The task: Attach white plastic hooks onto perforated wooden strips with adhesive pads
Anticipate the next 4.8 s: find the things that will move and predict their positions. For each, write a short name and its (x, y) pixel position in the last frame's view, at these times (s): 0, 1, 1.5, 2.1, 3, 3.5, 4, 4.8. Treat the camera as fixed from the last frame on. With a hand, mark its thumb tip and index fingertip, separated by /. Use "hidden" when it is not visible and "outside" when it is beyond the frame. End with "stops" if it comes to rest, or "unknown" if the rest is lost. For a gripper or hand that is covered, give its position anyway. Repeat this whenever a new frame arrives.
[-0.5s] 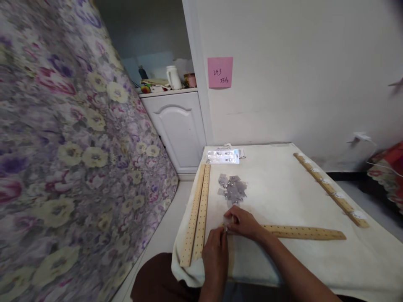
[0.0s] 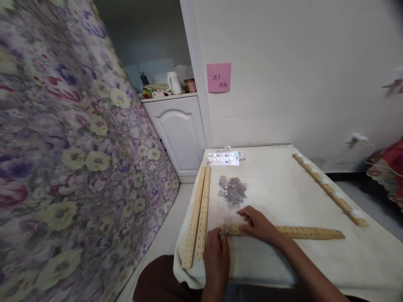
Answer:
perforated wooden strip: (280, 232) (272, 229) stops
translucent adhesive hook: hidden hidden (242, 199) (242, 198) (235, 238) (233, 239) (230, 238) (236, 234)
left hand: (223, 237)/(222, 230) (223, 237)/(224, 233) (223, 237)/(225, 234) (223, 237)/(224, 234) (228, 239)/(232, 250) (229, 238)/(231, 247) (228, 237)/(231, 248) (229, 239)/(228, 230)
right hand: (244, 228)/(239, 215) (257, 230)/(256, 224) (247, 203)/(242, 200) (247, 201)/(245, 201) (244, 239)/(240, 239) (242, 240)/(238, 241) (241, 240)/(233, 234) (242, 230)/(238, 228)

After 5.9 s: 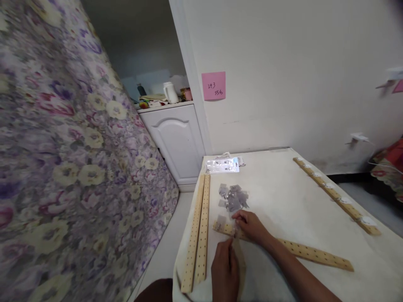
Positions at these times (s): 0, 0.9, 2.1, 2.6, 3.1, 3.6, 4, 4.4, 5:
translucent adhesive hook: hidden hidden hidden hidden hidden hidden hidden (239, 213) (254, 211)
left hand: (232, 251)/(234, 242) (233, 254)/(235, 237) (232, 256)/(235, 236) (232, 257)/(235, 236) (232, 256)/(235, 236) (232, 256)/(235, 237) (231, 254)/(238, 249) stops
right hand: (239, 222)/(233, 221) (240, 220)/(233, 220) (238, 220)/(232, 219) (236, 222)/(233, 220) (235, 227)/(233, 219) (235, 224)/(235, 218) (247, 217)/(242, 211) (242, 215)/(239, 217) (262, 210)/(259, 211)

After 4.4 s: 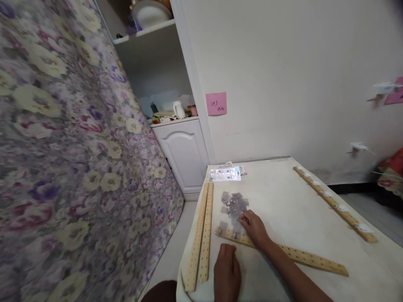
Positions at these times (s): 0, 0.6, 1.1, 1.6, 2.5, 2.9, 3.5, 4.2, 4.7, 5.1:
translucent adhesive hook: (240, 218) (253, 215) (259, 250) (264, 252) (266, 255) (266, 259) (269, 258) (267, 255) (256, 234) (254, 235)
left hand: (233, 255)/(239, 254) (234, 254)/(240, 252) (253, 253)/(260, 262) (258, 250)/(261, 264) (260, 253)/(261, 264) (259, 253)/(262, 265) (262, 254)/(265, 268) (267, 262)/(266, 267) (259, 260)/(261, 260) (253, 259)/(257, 250)
right hand: (243, 219)/(241, 221) (261, 214)/(259, 215) (268, 250)/(266, 251) (273, 245)/(270, 247) (271, 253)/(271, 254) (268, 256)/(268, 255) (268, 261)/(266, 257) (271, 249)/(265, 241) (260, 227)/(253, 226) (257, 229)/(250, 227)

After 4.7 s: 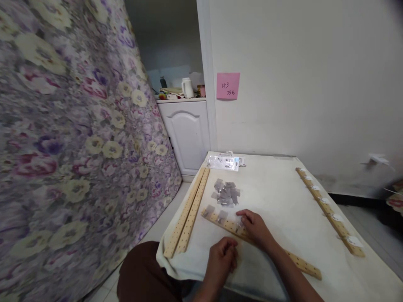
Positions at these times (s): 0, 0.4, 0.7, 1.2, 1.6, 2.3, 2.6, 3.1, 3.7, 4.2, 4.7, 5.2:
translucent adhesive hook: hidden hidden hidden hidden hidden hidden hidden hidden hidden hidden (237, 201) (247, 204)
left hand: (235, 247)/(237, 247) (229, 245)/(235, 237) (228, 248)/(233, 232) (227, 252)/(234, 230) (228, 253)/(235, 230) (228, 253)/(235, 231) (228, 253)/(234, 231) (228, 253)/(234, 231) (228, 254)/(235, 232) (227, 254)/(232, 232) (228, 253)/(233, 233) (228, 253)/(234, 235)
right hand: (243, 218)/(237, 215) (241, 219)/(234, 216) (240, 219)/(234, 216) (240, 219)/(233, 216) (240, 219)/(234, 217) (240, 218)/(233, 216) (239, 219)/(233, 216) (239, 218)/(233, 216) (236, 225)/(232, 217) (235, 225)/(233, 216) (240, 203)/(240, 203) (253, 201)/(253, 205)

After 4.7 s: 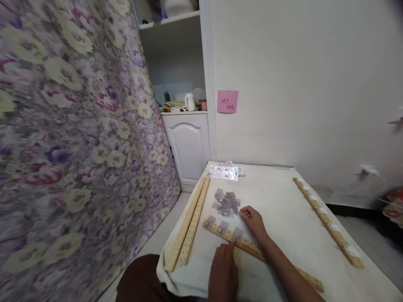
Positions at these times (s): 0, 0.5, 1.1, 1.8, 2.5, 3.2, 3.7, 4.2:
translucent adhesive hook: (238, 211) (248, 213) (260, 240) (255, 241) stops
left hand: (230, 266)/(234, 244) (231, 265)/(236, 246) (241, 267)/(248, 260) (247, 277)/(254, 254) stops
right hand: (241, 213)/(241, 213) (254, 211)/(254, 215) (264, 238)/(261, 234) (262, 239)/(258, 235) (261, 239)/(258, 237) (258, 242)/(257, 237) stops

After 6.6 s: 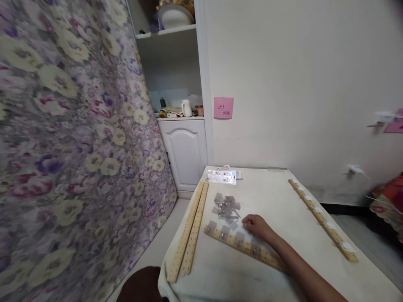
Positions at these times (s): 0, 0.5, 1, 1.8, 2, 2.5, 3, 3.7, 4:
translucent adhesive hook: hidden (235, 219) (253, 211) (263, 251) (266, 255) (276, 267) (279, 263) (280, 253) (278, 252)
right hand: (247, 225)/(244, 226) (240, 221)/(238, 222) (259, 216)/(261, 217) (275, 255)/(274, 255) (272, 258)/(270, 254) (280, 263)/(282, 262) (284, 261)/(286, 262) (279, 243)/(282, 248) (278, 242)/(280, 247)

